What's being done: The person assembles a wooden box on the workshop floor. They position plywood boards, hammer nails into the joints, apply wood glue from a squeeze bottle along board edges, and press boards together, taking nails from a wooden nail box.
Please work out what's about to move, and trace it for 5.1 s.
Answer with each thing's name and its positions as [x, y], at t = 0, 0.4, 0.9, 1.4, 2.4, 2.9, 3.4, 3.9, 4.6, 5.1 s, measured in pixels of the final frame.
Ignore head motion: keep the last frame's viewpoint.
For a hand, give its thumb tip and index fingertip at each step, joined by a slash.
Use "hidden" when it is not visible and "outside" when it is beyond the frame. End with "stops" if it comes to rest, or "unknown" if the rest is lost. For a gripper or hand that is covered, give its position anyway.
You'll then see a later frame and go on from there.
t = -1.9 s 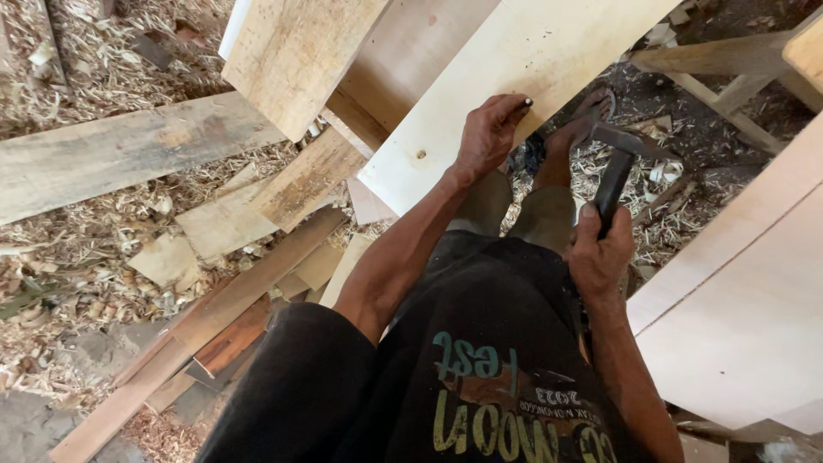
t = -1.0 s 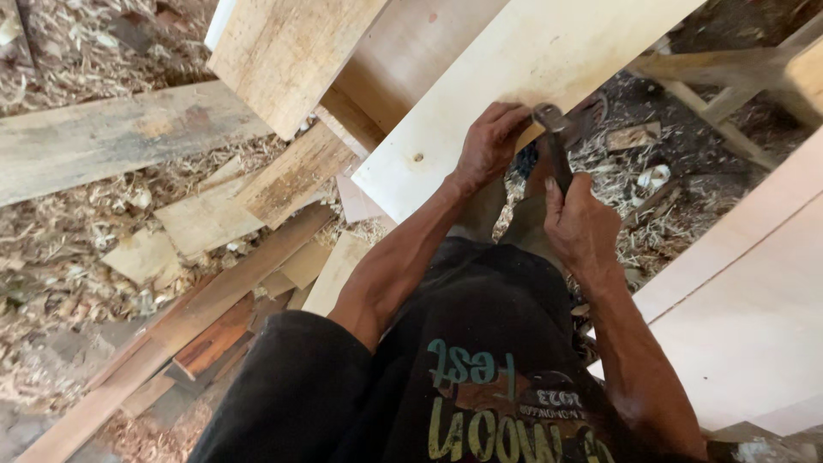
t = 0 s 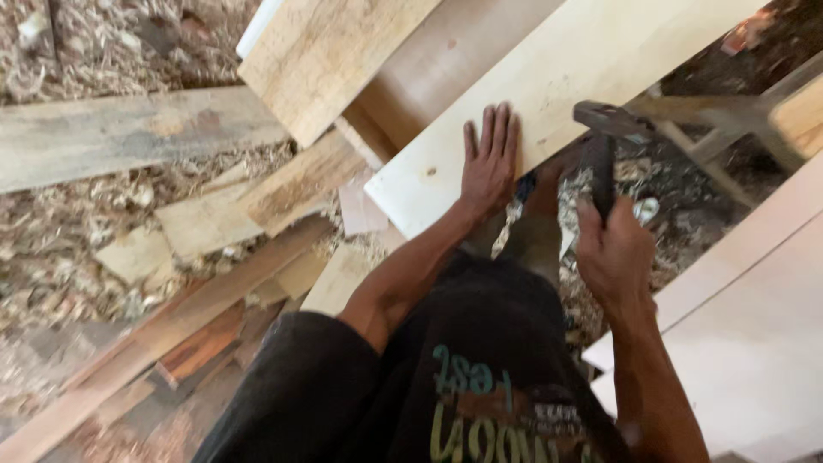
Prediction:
black-handled hammer: [604, 148] [585, 152] [634, 139] [660, 179] [553, 169] [565, 161] [593, 172] [647, 243] [608, 188] outside
left hand: [506, 158]/[511, 115] [510, 157]/[511, 110] [509, 162]/[509, 113] [511, 172]/[504, 117] [520, 178]/[505, 115] [520, 176]/[505, 113] [522, 174]/[506, 113] [522, 177]/[505, 115] [520, 180]/[501, 116] [529, 170]/[511, 95]
right hand: [591, 215]/[606, 218] [575, 202]/[589, 215] [604, 212]/[608, 216] [595, 231]/[593, 233] [558, 215]/[571, 221] [559, 213]/[574, 223] [566, 218]/[575, 227] [571, 216]/[579, 223] [596, 222]/[612, 229] [776, 242]/[780, 266]

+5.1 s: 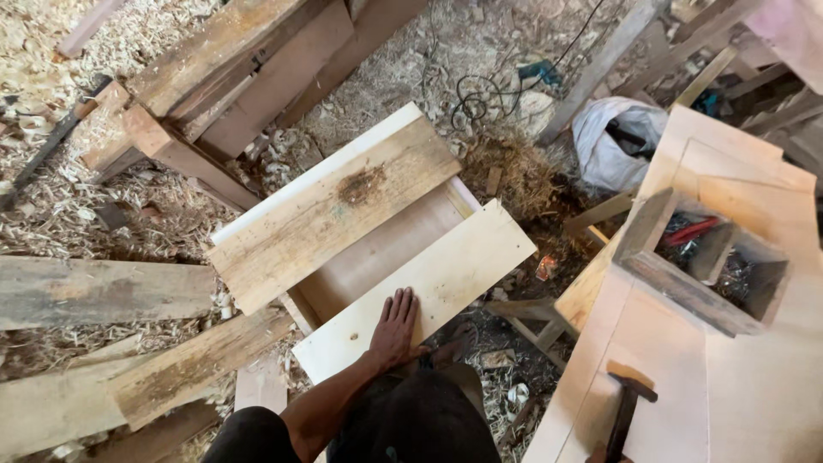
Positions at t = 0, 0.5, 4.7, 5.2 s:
left hand: [427, 352]/[413, 296] [430, 332]/[410, 297] unknown
right hand: [593, 411]/[603, 431] [590, 342]/[600, 345] outside unknown

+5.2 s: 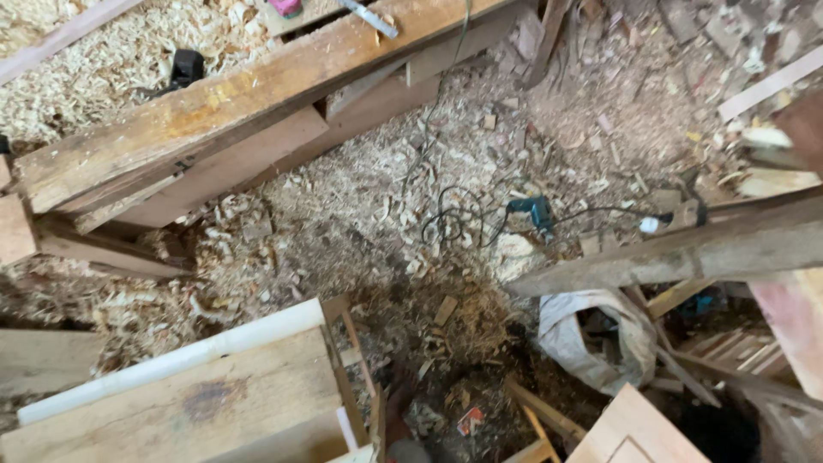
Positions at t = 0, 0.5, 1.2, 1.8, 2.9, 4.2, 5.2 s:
wooden plank with dark stain: [186, 409] [186, 409] [186, 409] [186, 409] [186, 409] [186, 409] [210, 437]
glue squeeze bottle: hidden [583, 281] outside outside outside outside outside
left hand: outside/[301, 432] outside outside outside outside outside outside

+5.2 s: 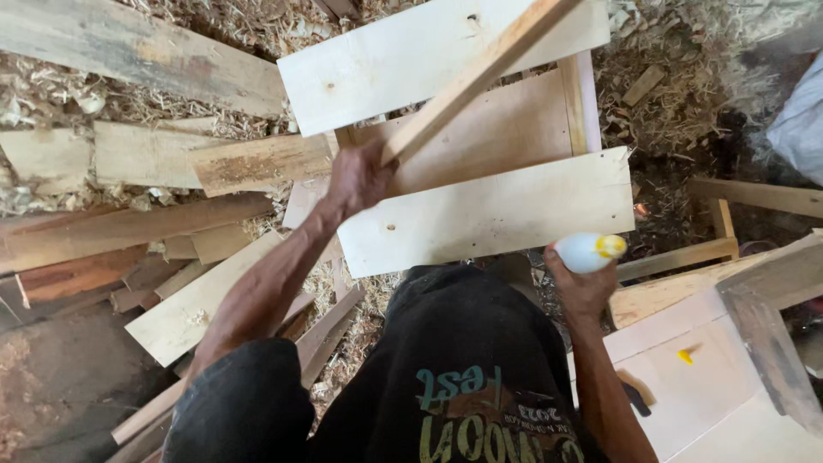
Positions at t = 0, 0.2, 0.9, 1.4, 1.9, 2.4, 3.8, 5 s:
wooden plank with dark stain: [476, 77] [518, 120] [523, 190] [498, 209] [502, 208] [496, 210] [502, 209] [516, 202]
glue squeeze bottle: [586, 252] [623, 271] [606, 235] [463, 254] [400, 280] [398, 284] [488, 268] [609, 226]
left hand: [389, 161]/[391, 154] [405, 217]/[401, 209] [365, 275]/[359, 261] [378, 272]/[370, 253] [384, 271]/[380, 252] [388, 271]/[382, 252] [381, 280]/[378, 257] [368, 284]/[365, 264]
right hand: [550, 251]/[587, 239] [583, 272]/[623, 258] [587, 271]/[625, 231] [484, 287]/[474, 248] [425, 297]/[406, 269] [427, 300]/[408, 275] [518, 295]/[524, 262] [644, 257]/[667, 227]

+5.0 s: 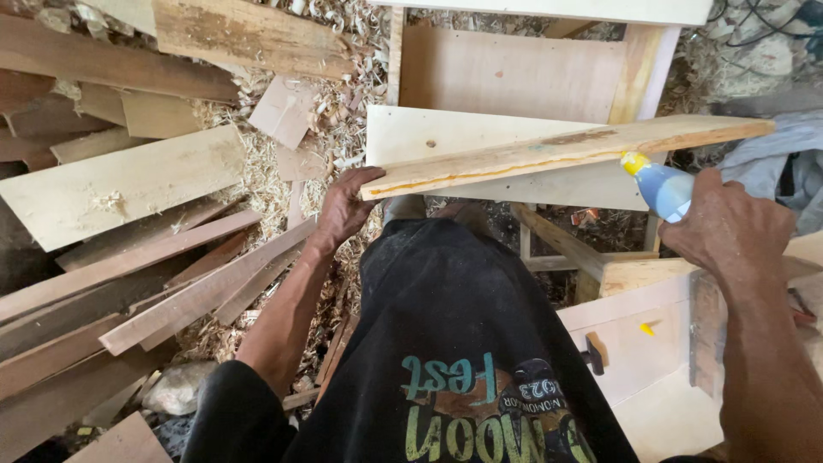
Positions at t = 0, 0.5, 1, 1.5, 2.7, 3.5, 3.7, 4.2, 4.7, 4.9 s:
wooden plank with dark stain: [566, 150] [570, 151] [571, 153] [570, 153] [510, 145] [566, 149] [559, 101] [541, 74] [534, 70] [531, 75]
glue squeeze bottle: [666, 189] [718, 186] [751, 182] [805, 176] [658, 394] [655, 373] stops
left hand: [379, 198]/[384, 174] [376, 194]/[381, 175] [378, 195]/[377, 177] [376, 197]/[371, 176] [336, 194]/[339, 170] [346, 150]/[338, 145] [350, 93]/[341, 83] [364, 65]/[357, 49] [361, 60]/[353, 48] [363, 70]/[354, 61]
right hand: [679, 225]/[708, 203] [720, 224]/[762, 197] [751, 222]/[795, 204] [763, 213]/[796, 198] [635, 367]/[644, 388] [718, 174]/[688, 168] [710, 145]/[691, 141] [674, 118]/[671, 109] [671, 133]/[676, 122] [667, 132]/[667, 126]

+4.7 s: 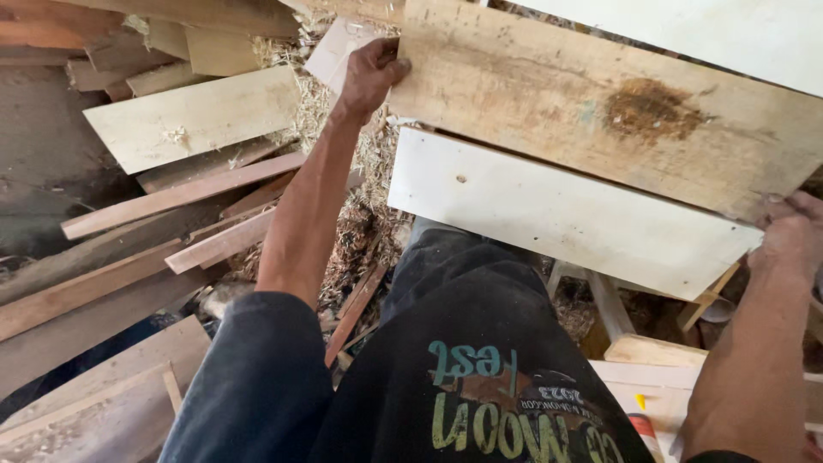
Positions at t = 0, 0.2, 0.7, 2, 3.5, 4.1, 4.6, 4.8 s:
wooden plank with dark stain: [611, 109] [604, 115] [596, 121] [608, 120] [630, 118] stops
yellow bottle cap: [642, 401] [642, 401] [642, 401] [642, 401] [642, 401] [638, 404] outside outside
left hand: [409, 61]/[406, 38] [410, 73]/[405, 53] [399, 109]/[404, 94] [415, 135]/[408, 120] [478, 151]/[475, 131] [592, 225]/[593, 207] [598, 238]/[596, 220] [591, 235]/[588, 216]
right hand: [774, 203]/[788, 192] [769, 202]/[776, 192] [783, 199]/[781, 193] [769, 234]/[773, 238] [627, 317]/[636, 313] [622, 389]/[629, 394] outside outside

